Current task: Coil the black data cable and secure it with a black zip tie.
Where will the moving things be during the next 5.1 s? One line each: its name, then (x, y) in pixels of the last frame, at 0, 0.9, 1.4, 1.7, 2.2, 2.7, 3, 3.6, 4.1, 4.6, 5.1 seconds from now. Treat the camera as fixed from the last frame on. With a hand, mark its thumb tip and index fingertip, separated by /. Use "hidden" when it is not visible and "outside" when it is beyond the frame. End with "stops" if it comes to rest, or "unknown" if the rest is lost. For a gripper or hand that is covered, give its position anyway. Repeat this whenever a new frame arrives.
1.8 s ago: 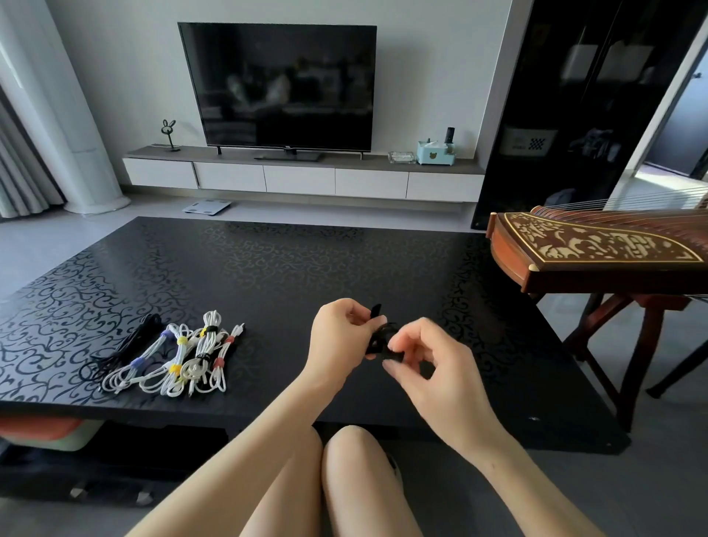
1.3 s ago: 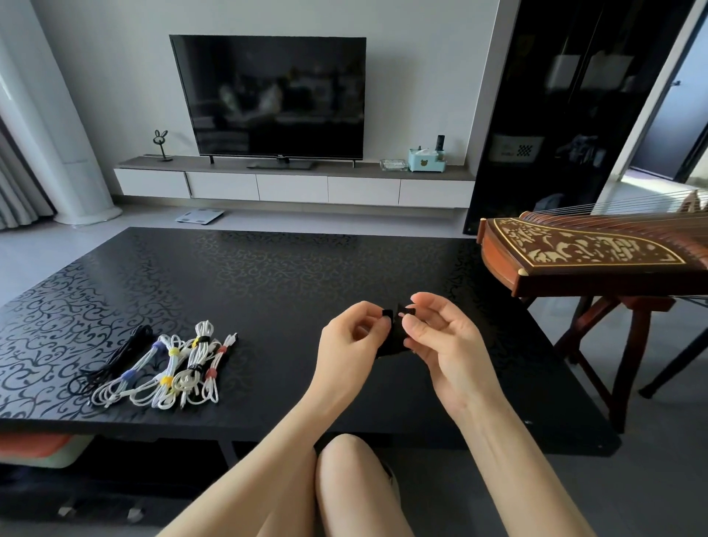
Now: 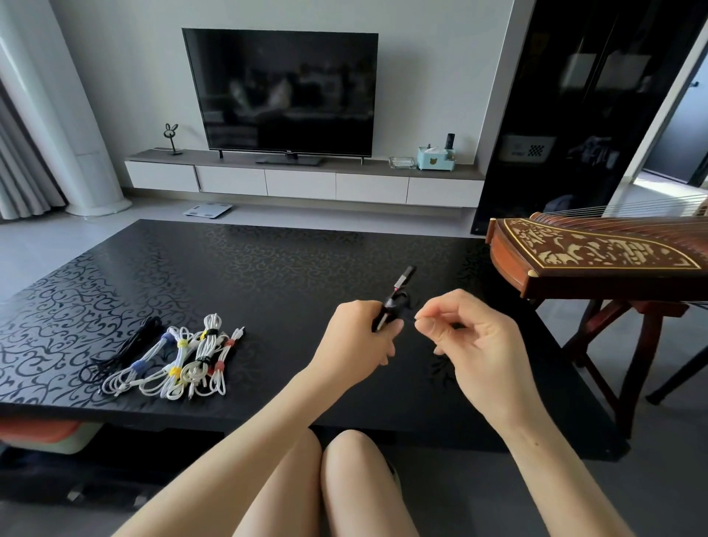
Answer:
black USB data cable with black tie: (387, 313) (381, 341) (388, 317) (392, 315) (397, 294) (376, 321) (398, 305) (430, 368) (386, 392) (368, 372) (393, 320)
left hand: (396, 318)/(392, 334) (400, 326)/(410, 337) (387, 324)/(385, 319) (398, 319)/(390, 331) (372, 290)/(378, 299) (385, 289)/(396, 316) (392, 293)/(393, 320) (422, 350)/(410, 379) (395, 372)/(393, 402) (383, 355)/(384, 371) (352, 345)/(370, 378)
right hand: (418, 315)/(415, 317) (414, 313)/(425, 334) (409, 326)/(411, 344) (408, 319)/(404, 334) (412, 309)/(410, 325) (413, 313)/(402, 321) (426, 332)/(426, 353) (428, 360)/(416, 357) (418, 332)/(405, 341) (409, 355)/(414, 377) (399, 346)/(419, 357)

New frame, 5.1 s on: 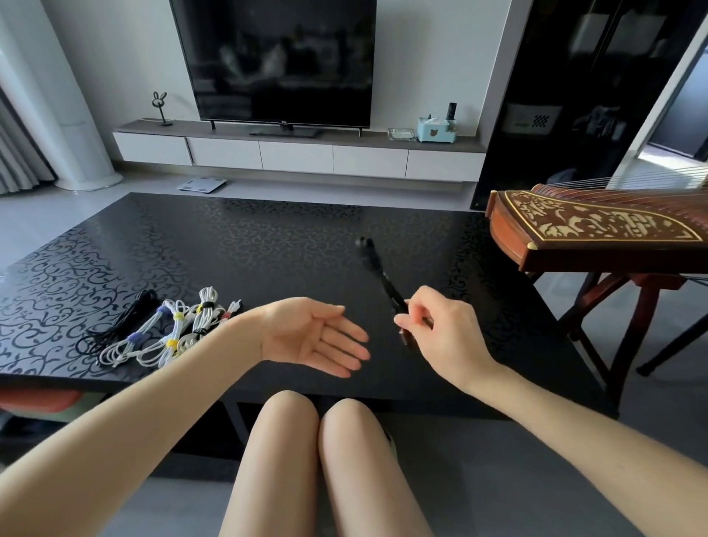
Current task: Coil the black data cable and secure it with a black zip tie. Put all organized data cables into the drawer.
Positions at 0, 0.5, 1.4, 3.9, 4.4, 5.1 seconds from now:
black USB data cable with black tie: (388, 289) (262, 328) (211, 333) (138, 344) (118, 520) outside
white cable bunch with red, black and yellow ties: (210, 312) (210, 312) (210, 312) (131, 372) outside outside
black coffee table drawer: (166, 463) (166, 463) (100, 449) (71, 524) stops
left hand: (347, 315)/(365, 347) (197, 334)/(209, 336) (129, 467)/(131, 462) (152, 356)/(155, 367) (135, 533)/outside unknown
right hand: (395, 316)/(414, 326) (261, 338)/(273, 338) (140, 447)/(152, 445) (149, 367)/(139, 362) (138, 530)/(122, 534) outside

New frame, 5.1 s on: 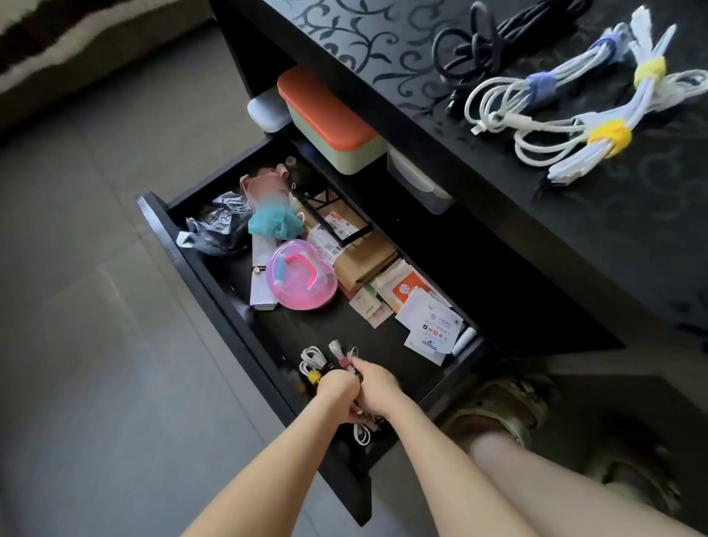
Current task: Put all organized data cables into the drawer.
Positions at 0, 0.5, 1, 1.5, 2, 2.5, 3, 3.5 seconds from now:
black USB data cable with black tie: (348, 368) (344, 389) stops
white cable bunch with purple and yellow ties: (586, 105) (586, 105) (538, 131) (550, 144) (486, 215) (372, 340) (376, 358) (389, 348)
thick black coiled cable: (509, 39) (509, 39) (522, 20) (521, 28) (313, 160) (345, 354) (359, 363) (359, 363)
right hand: (358, 380)/(352, 358) (378, 265)/(367, 262) (614, 41)/(671, 74) (573, 107)/(645, 67) (507, 222)/(473, 158) (378, 342)/(359, 319) (390, 351)/(375, 322) (407, 348)/(392, 330)

